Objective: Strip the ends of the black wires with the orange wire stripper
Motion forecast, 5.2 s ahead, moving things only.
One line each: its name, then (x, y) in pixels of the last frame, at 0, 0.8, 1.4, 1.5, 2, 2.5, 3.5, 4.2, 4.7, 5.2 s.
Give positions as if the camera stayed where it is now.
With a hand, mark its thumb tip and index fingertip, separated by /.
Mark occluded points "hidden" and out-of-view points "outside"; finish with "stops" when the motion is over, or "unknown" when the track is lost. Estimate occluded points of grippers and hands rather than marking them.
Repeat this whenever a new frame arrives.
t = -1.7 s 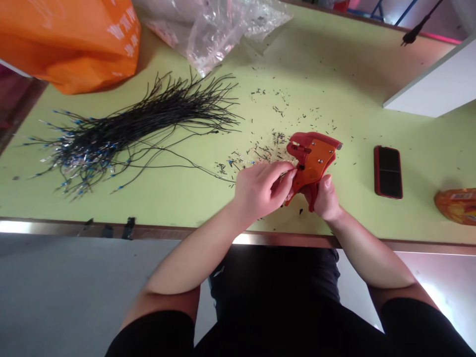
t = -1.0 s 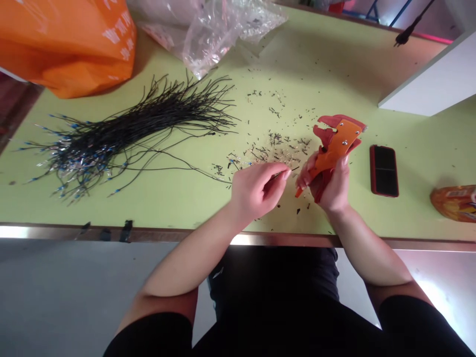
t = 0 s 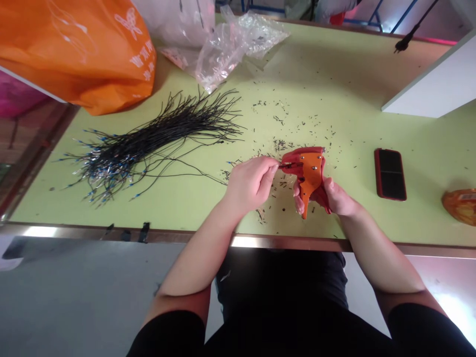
orange wire stripper: (311, 175) (308, 175) (328, 165) (329, 165) (310, 169) (306, 168) (330, 162) (304, 171) (304, 169) (310, 169)
left hand: (274, 167)/(275, 174) (266, 167)/(274, 174) (269, 161)/(274, 161) (273, 166)/(279, 165) (282, 174)/(283, 182) (283, 176)/(281, 184) (277, 173)/(275, 186) (280, 176)/(279, 183) (285, 175)/(282, 184) (290, 180)/(284, 189)
right hand: (330, 179)/(296, 196) (311, 186)/(302, 202) (347, 174)/(304, 180) (339, 178)/(300, 182) (328, 184)/(282, 186) (323, 183)/(280, 177) (325, 167)/(308, 180) (314, 185)/(285, 183) (319, 180)/(284, 178) (322, 176)/(288, 178)

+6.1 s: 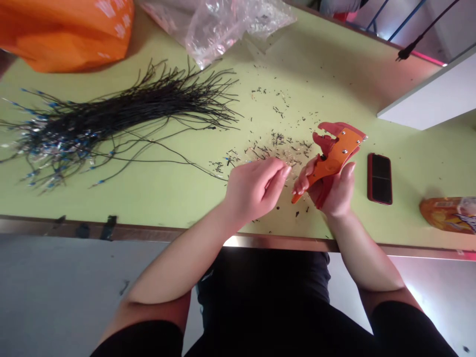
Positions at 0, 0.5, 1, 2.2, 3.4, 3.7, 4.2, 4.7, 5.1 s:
orange wire stripper: (334, 159) (319, 174) (312, 176) (306, 175) (317, 170) (307, 170) (309, 167) (310, 168) (315, 170)
left hand: (285, 171)/(283, 182) (278, 164)/(275, 163) (276, 164)/(277, 166) (270, 159)/(272, 162) (274, 158)/(275, 156) (283, 167)/(286, 168) (284, 171)/(288, 172) (287, 175)/(295, 175) (289, 176)/(295, 178)
right hand: (356, 161)/(308, 177) (346, 174)/(300, 194) (337, 177)/(294, 195) (320, 180)/(289, 193) (328, 183)/(293, 184) (324, 178)/(285, 184) (332, 173)/(282, 180) (325, 174)/(285, 179) (326, 174)/(294, 197)

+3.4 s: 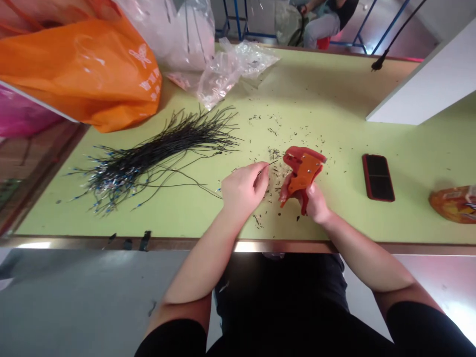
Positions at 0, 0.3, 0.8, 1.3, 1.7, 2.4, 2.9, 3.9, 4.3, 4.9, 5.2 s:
orange wire stripper: (303, 175) (296, 176) (298, 173) (299, 174) (302, 175) (312, 168) (301, 181) (295, 181) (325, 176) (300, 173) (297, 173)
left hand: (267, 169)/(269, 168) (276, 176)/(279, 177) (277, 179)/(280, 180) (280, 182)/(285, 181) (281, 183)/(285, 183) (275, 181)/(280, 181) (268, 173)/(270, 178) (266, 172)/(267, 176) (241, 161)/(246, 165) (273, 175)/(276, 175) (277, 179)/(280, 180)
right hand: (310, 184)/(287, 190) (309, 181)/(281, 190) (317, 175)/(279, 188) (311, 177)/(282, 186) (311, 177)/(290, 201) (328, 168)/(296, 185) (320, 180)/(288, 201) (299, 180)/(291, 204) (340, 178)/(311, 191) (311, 179)/(284, 186) (311, 178)/(277, 185)

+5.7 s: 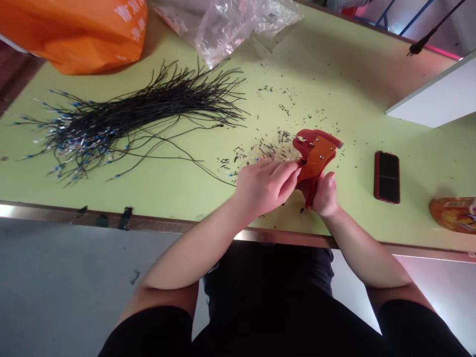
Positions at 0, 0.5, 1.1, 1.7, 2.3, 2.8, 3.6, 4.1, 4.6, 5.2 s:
orange wire stripper: (315, 162) (317, 163) (321, 164) (317, 173) (314, 174) (378, 154) (314, 163) (318, 164) (319, 165) (322, 166)
left hand: (294, 169)/(296, 169) (294, 173)/(294, 176) (294, 174)/(296, 176) (283, 158)/(282, 167) (282, 158)/(281, 165) (248, 132)/(251, 138) (291, 169)/(289, 175) (297, 176)/(296, 179) (298, 178)/(298, 181) (277, 157)/(282, 159)
right hand: (335, 170)/(290, 170) (329, 169)/(295, 182) (332, 168)/(303, 186) (348, 172)/(299, 196) (322, 175)/(302, 199) (389, 157)/(343, 165) (326, 171)/(290, 168) (321, 172)/(284, 176) unknown

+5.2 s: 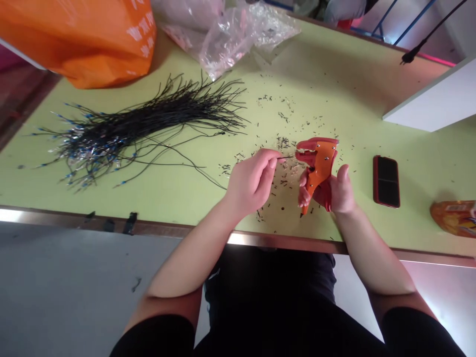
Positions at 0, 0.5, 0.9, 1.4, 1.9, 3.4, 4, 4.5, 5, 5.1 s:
orange wire stripper: (319, 171) (314, 175) (313, 176) (310, 177) (311, 176) (321, 173) (316, 172) (321, 172) stops
left hand: (275, 163)/(280, 164) (282, 165)/(276, 168) (285, 165)/(280, 171) (287, 160)/(275, 170) (288, 163)/(279, 172) (279, 166)/(280, 167) (293, 182)/(295, 182) (298, 186)/(299, 189) stops
right hand: (353, 163)/(303, 186) (341, 176)/(294, 195) (334, 179)/(293, 194) (331, 183)/(292, 194) (329, 182)/(292, 193) (328, 186)/(293, 188) (325, 181)/(288, 175) (325, 181)/(294, 181) (322, 182)/(294, 190) (324, 182)/(299, 193)

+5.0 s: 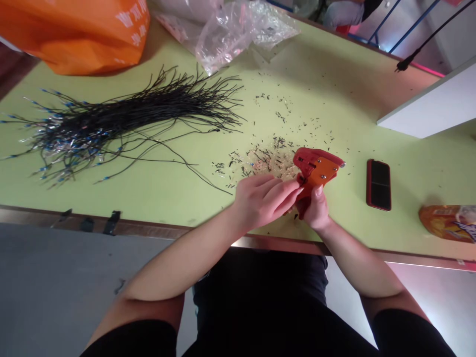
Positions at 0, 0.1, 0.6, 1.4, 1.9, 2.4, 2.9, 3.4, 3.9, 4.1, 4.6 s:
orange wire stripper: (316, 177) (316, 177) (310, 176) (307, 179) (305, 179) (302, 179) (300, 181) (328, 169) (304, 171) (304, 170) (308, 171)
left hand: (296, 189)/(296, 189) (295, 189)/(296, 190) (270, 156)/(269, 162) (273, 162)/(269, 163) (271, 167)/(274, 164) (269, 168)/(270, 165) (257, 158)/(262, 163) (267, 164)/(272, 163) (279, 176)/(283, 178) (280, 177)/(285, 178) (283, 182)/(287, 182)
right hand: (318, 183)/(289, 191) (319, 184)/(294, 194) (333, 175)/(291, 193) (328, 180)/(288, 194) (323, 181)/(285, 194) (310, 183)/(287, 198) (318, 191)/(292, 202) (336, 176)/(303, 181) (316, 182)/(281, 181) (316, 181)/(281, 176) (316, 178)/(285, 180)

